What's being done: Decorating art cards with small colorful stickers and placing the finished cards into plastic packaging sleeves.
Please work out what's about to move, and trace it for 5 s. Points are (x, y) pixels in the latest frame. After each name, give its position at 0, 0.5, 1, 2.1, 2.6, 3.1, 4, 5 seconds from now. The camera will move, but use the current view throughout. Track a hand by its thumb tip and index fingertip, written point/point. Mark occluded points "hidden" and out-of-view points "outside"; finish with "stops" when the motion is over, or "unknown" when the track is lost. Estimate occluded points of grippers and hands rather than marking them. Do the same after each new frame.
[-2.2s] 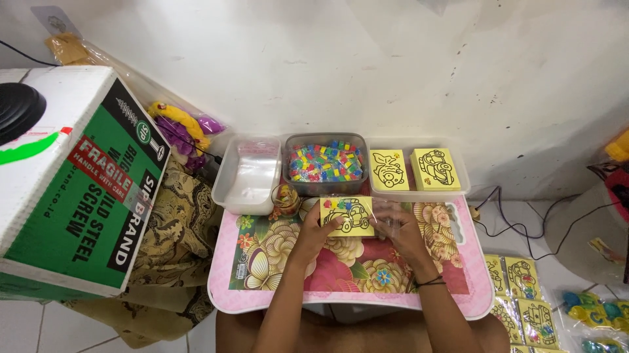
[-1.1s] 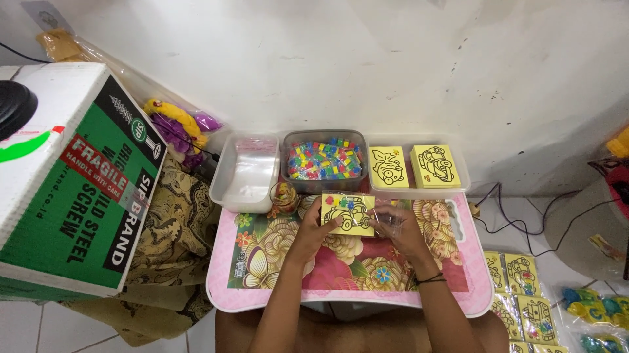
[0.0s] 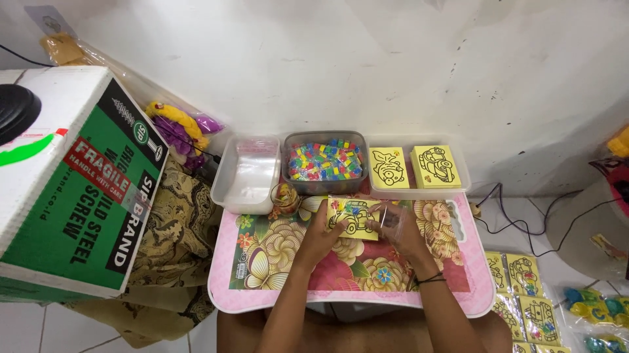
yellow car art card in clear plastic sleeve: (353, 218) (353, 220) (354, 221) (354, 223) (355, 222) (353, 222) (348, 216) (371, 218)
left hand: (357, 218)/(334, 197) (348, 222)/(338, 197) (344, 220)/(342, 202) (343, 224)/(341, 203) (345, 224)/(342, 202) (341, 221)/(339, 200) (340, 217)/(336, 198) (344, 221)/(344, 208)
right hand: (366, 227)/(367, 213) (364, 229)/(359, 216) (364, 227)/(360, 215) (364, 228)/(362, 223) (358, 232)/(358, 220) (356, 231)/(352, 218) (399, 203)/(379, 208) (392, 213)/(393, 211)

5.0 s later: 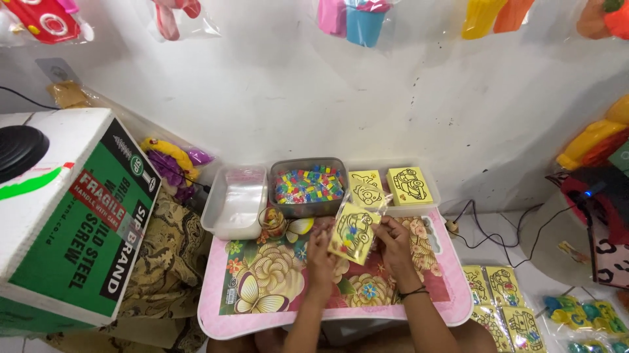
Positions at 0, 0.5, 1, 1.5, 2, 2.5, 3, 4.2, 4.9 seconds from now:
yellow car art card in clear plastic sleeve: (354, 232) (346, 243) (345, 243) (345, 243) (349, 245) (349, 248) (345, 248) (348, 251) (350, 251)
left hand: (329, 236)/(329, 224) (337, 231)/(337, 225) (334, 226)/(333, 222) (322, 220)/(320, 218) (327, 225)/(322, 217) (328, 227)/(323, 219) (328, 226)/(322, 217) (330, 227)/(332, 228) (332, 231)/(334, 233)
right hand: (373, 227)/(374, 225) (362, 233)/(361, 233) (362, 230)/(361, 231) (366, 224)/(365, 222) (368, 224)/(370, 214) (369, 223)/(371, 213) (362, 228)/(364, 215) (360, 230)/(360, 226) (365, 227)/(364, 227)

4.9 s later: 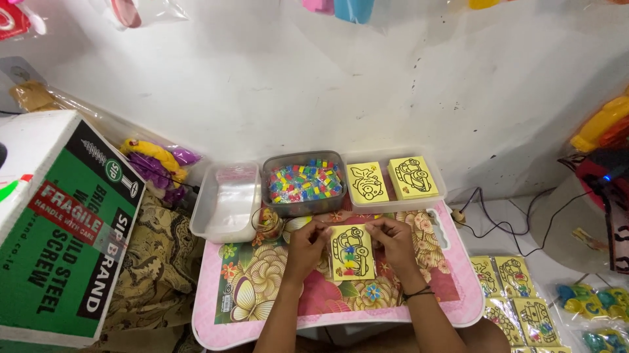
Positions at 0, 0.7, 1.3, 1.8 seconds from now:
yellow car art card in clear plastic sleeve: (352, 252) (349, 237) stops
left hand: (332, 231)/(333, 234) (324, 226)/(331, 234) (336, 242)/(334, 247) (325, 225)/(323, 218)

